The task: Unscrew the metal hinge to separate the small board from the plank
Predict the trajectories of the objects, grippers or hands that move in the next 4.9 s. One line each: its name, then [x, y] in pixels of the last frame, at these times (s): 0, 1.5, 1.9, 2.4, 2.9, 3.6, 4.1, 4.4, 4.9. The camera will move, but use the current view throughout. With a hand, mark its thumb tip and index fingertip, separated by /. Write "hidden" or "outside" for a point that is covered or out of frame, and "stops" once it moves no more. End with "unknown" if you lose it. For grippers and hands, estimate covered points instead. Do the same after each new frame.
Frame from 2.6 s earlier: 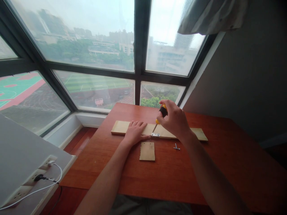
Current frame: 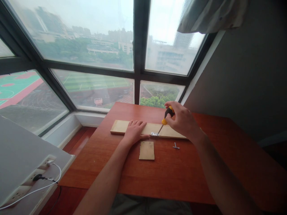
right hand: [168, 114]/[165, 106] [167, 113]/[164, 105] [163, 110]/[166, 104] [165, 112]/[166, 104] [167, 113]/[163, 105] [164, 112]/[162, 104] [160, 113]/[167, 109] [162, 112]/[169, 110] [166, 113]/[166, 106]

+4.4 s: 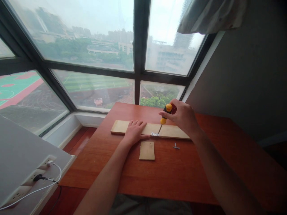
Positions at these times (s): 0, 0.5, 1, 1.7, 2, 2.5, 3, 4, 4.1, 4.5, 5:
right hand: [162, 112]/[169, 110] [166, 113]/[166, 106] [165, 111]/[164, 109] [166, 112]/[165, 107] [169, 113]/[165, 107] [168, 113]/[165, 107] [166, 113]/[165, 107] [165, 110]/[167, 106] [166, 109]/[167, 107] [165, 110]/[166, 107] [165, 109]/[169, 106]

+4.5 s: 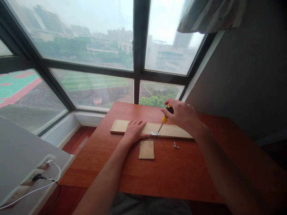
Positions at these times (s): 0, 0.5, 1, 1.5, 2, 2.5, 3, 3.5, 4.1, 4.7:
yellow and black screwdriver: [165, 119] [166, 119] [164, 119] [169, 117] [183, 122] [173, 130] [174, 131] [190, 139] [197, 147] [197, 147]
metal screw: [158, 133] [158, 133] [158, 132] [158, 132] [158, 132] [157, 132] [157, 132] [169, 138] [175, 144] [175, 144]
right hand: [164, 109]/[166, 106] [165, 109]/[168, 106] [164, 109]/[166, 105] [173, 106]/[173, 99] [186, 107]/[186, 106] [157, 131]/[161, 131] [158, 132]/[157, 131] [174, 137]/[173, 138] [179, 145]/[179, 146] [180, 145]/[179, 145]

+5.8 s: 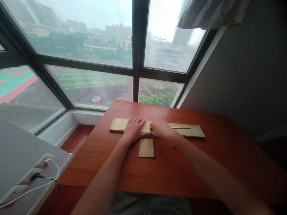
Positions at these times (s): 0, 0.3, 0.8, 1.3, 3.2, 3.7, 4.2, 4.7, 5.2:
yellow and black screwdriver: [168, 128] [169, 127] [171, 129] [170, 129] [196, 144] [201, 137] [185, 127] [182, 128] [185, 130]
metal hinge: [154, 132] [154, 132] [154, 132] [153, 134] [157, 138] stops
metal screw: [151, 131] [151, 131] [153, 132] [152, 133] [177, 137] stops
right hand: [150, 132]/[152, 130] [153, 132]/[153, 130] [155, 132]/[156, 131] [154, 132]/[155, 131] [180, 143]/[178, 143] [201, 122]/[200, 125] [198, 131]/[194, 130] [185, 133]/[180, 132] [184, 132]/[183, 133]

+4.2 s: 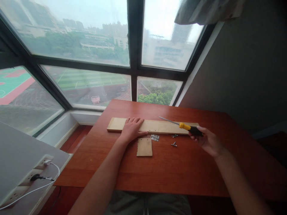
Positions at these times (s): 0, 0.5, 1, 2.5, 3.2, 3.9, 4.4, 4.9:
long wooden plank: [155, 127] [155, 127] [155, 127] [126, 118] [116, 117] stops
small wooden board: [144, 148] [144, 148] [146, 147] [110, 135] stops
left hand: [147, 132]/[144, 120] [147, 129]/[146, 118] [146, 149]/[147, 141] [135, 118]/[134, 113] [132, 139]/[132, 132] [179, 151]/[180, 135] [180, 141]/[180, 136] [169, 137]/[168, 136]
right hand: [197, 128]/[192, 128] [183, 131]/[178, 131] [182, 130]/[182, 131] stops

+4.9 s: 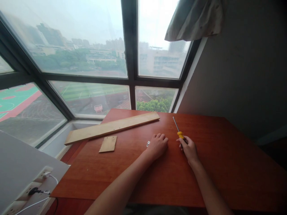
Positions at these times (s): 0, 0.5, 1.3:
yellow and black screwdriver: [180, 134] [166, 137] [136, 129]
metal hinge: [149, 144] [138, 143] [121, 141]
left hand: [167, 144]/[166, 143] [133, 133]/[133, 137] [137, 149]/[137, 151]
right hand: [179, 138]/[179, 138] [167, 141]/[166, 140] [139, 134]/[137, 130]

